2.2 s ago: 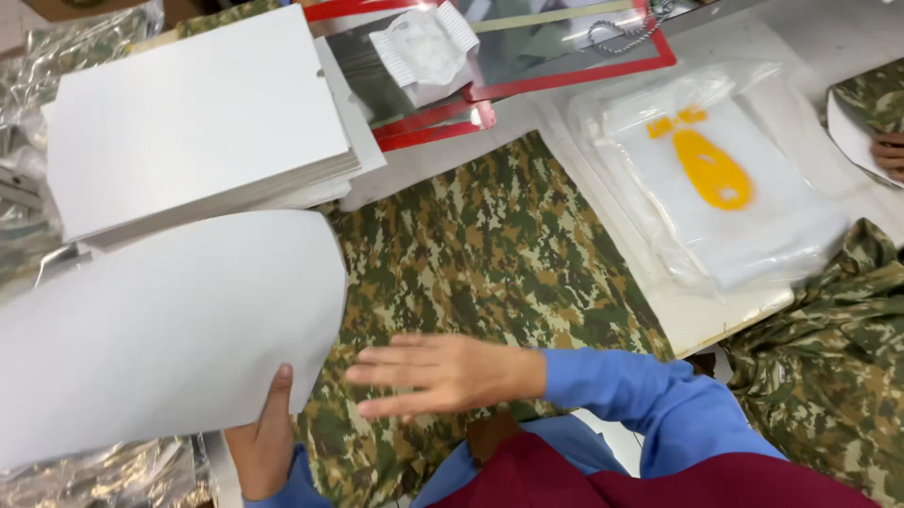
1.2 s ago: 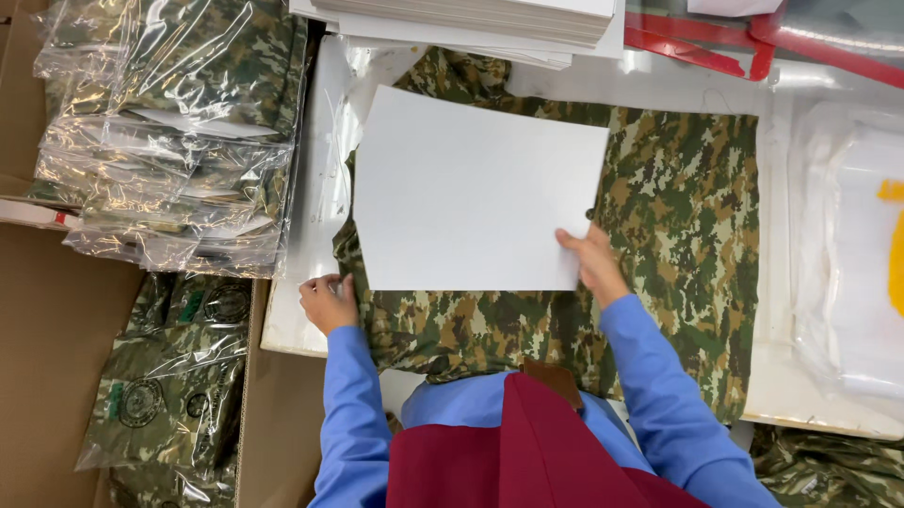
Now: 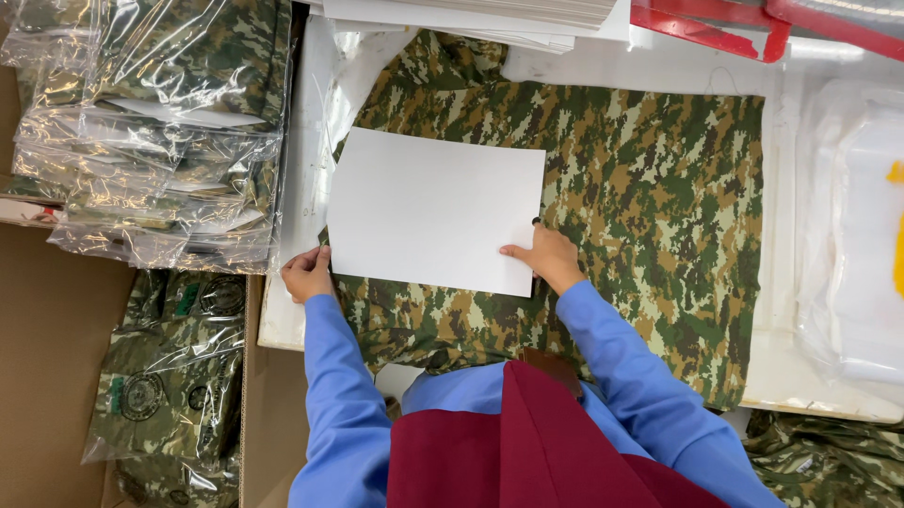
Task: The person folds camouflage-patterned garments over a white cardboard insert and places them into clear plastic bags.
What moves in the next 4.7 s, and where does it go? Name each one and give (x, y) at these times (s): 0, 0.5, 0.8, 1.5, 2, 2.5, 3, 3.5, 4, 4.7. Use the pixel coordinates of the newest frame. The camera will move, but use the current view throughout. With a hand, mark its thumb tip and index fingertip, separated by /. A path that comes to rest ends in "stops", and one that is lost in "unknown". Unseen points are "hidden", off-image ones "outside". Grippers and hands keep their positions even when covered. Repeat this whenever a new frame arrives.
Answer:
camouflage T-shirt: (579, 205) (574, 220) (569, 230) (582, 231) (575, 214) (577, 210) (583, 229) (576, 239) (569, 285) (610, 290)
white cardboard insert: (436, 210) (435, 210) (431, 213) (435, 216) (489, 176) (489, 176) (489, 176) (489, 176) (381, 242) (408, 249)
left hand: (331, 251)/(322, 256) (344, 346)/(300, 370) (392, 367)/(392, 367) (383, 275)/(383, 293) (440, 201)/(424, 177) (419, 173)/(399, 167) (414, 219)/(403, 212) (465, 125)/(446, 101) (389, 282)/(402, 278) (433, 285)/(436, 263)
right hand: (501, 255)/(540, 237) (494, 253)/(501, 224) (485, 269)/(505, 232) (486, 273)/(504, 232) (542, 327)/(542, 280) (776, 245)/(776, 227) (787, 293)/(783, 271) (722, 173)/(719, 134) (795, 338)/(765, 314) (715, 249)/(778, 223)

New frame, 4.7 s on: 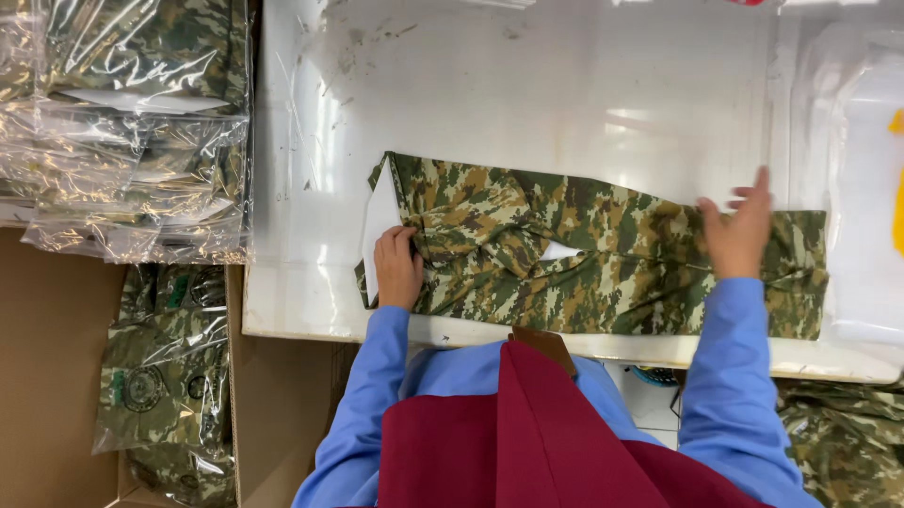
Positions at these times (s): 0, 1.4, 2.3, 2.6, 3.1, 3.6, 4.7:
camouflage T-shirt: (593, 257) (594, 250) (600, 252) (599, 243) (583, 251) (585, 238) (593, 244)
white cardboard insert: (381, 226) (382, 221) (394, 193) (390, 188) (386, 193) (378, 190) (377, 186)
left hand: (413, 262)/(414, 239) (389, 297)/(375, 294) (406, 220)/(396, 227) (406, 228)/(399, 225) (405, 229)/(398, 236) (398, 225)/(396, 233) (395, 237)/(392, 240)
right hand: (703, 208)/(770, 176) (412, 258)/(401, 235) (412, 261)/(417, 252) (425, 261)/(412, 249) outside outside (387, 223)/(369, 225)

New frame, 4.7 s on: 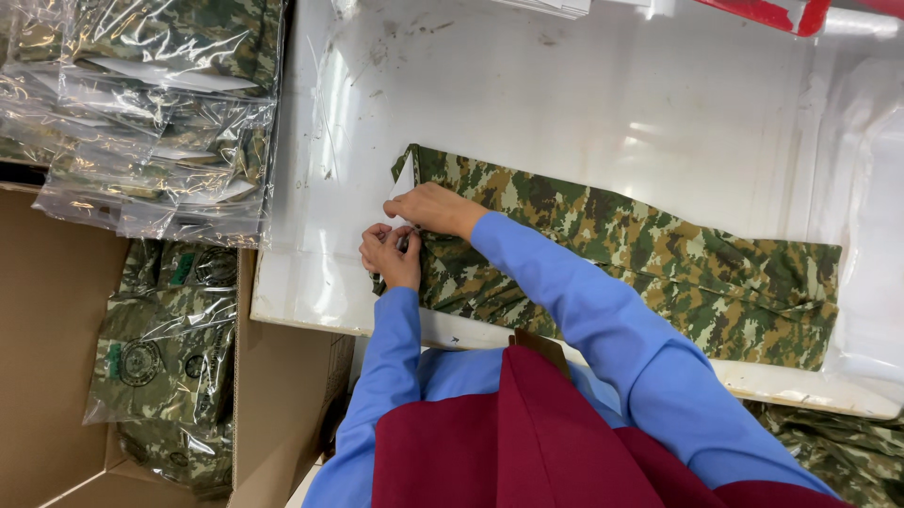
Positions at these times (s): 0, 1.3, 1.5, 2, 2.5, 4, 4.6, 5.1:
camouflage T-shirt: (614, 261) (575, 256) (501, 234) (580, 192) (606, 184) (580, 214) (587, 208) (587, 208)
white cardboard insert: (404, 183) (378, 208) (379, 209) (495, 267) (561, 285) hidden hidden hidden
clear plastic bag with yellow emblem: hidden hidden hidden hidden hidden (818, 199) (613, 206) (581, 230)
left hand: (415, 235)/(411, 238) (365, 246)/(345, 239) (350, 238)/(335, 234) (494, 323)/(482, 313) (521, 252)/(508, 253) (486, 269)/(483, 252) (511, 232)/(526, 249) (491, 263)/(495, 259)
right hand: (408, 221)/(391, 222) (740, 274)/(750, 272) (479, 287)/(484, 230) (653, 239)/(648, 199) (634, 273)/(646, 287) (782, 214)/(786, 216) (546, 285)/(540, 273) (654, 236)/(653, 237)

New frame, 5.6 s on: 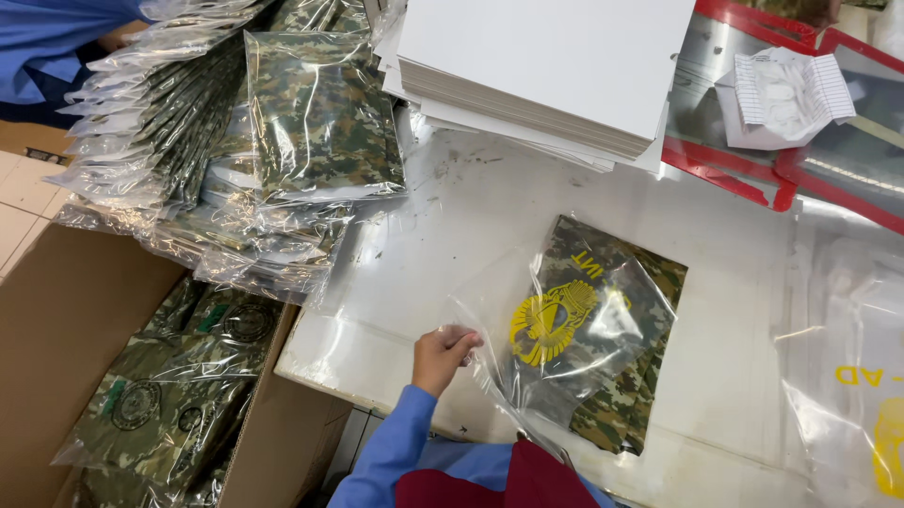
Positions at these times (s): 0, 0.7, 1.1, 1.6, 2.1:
clear plastic bag with yellow emblem: (554, 325) (593, 317) (616, 311) (610, 265) (621, 237)
clear plastic bag with yellow emblem: (728, 368) (896, 415) stops
left hand: (482, 345)/(477, 340) (558, 409)/(546, 416) (516, 360)/(538, 355) (485, 308)/(506, 288) (550, 277)/(554, 250)

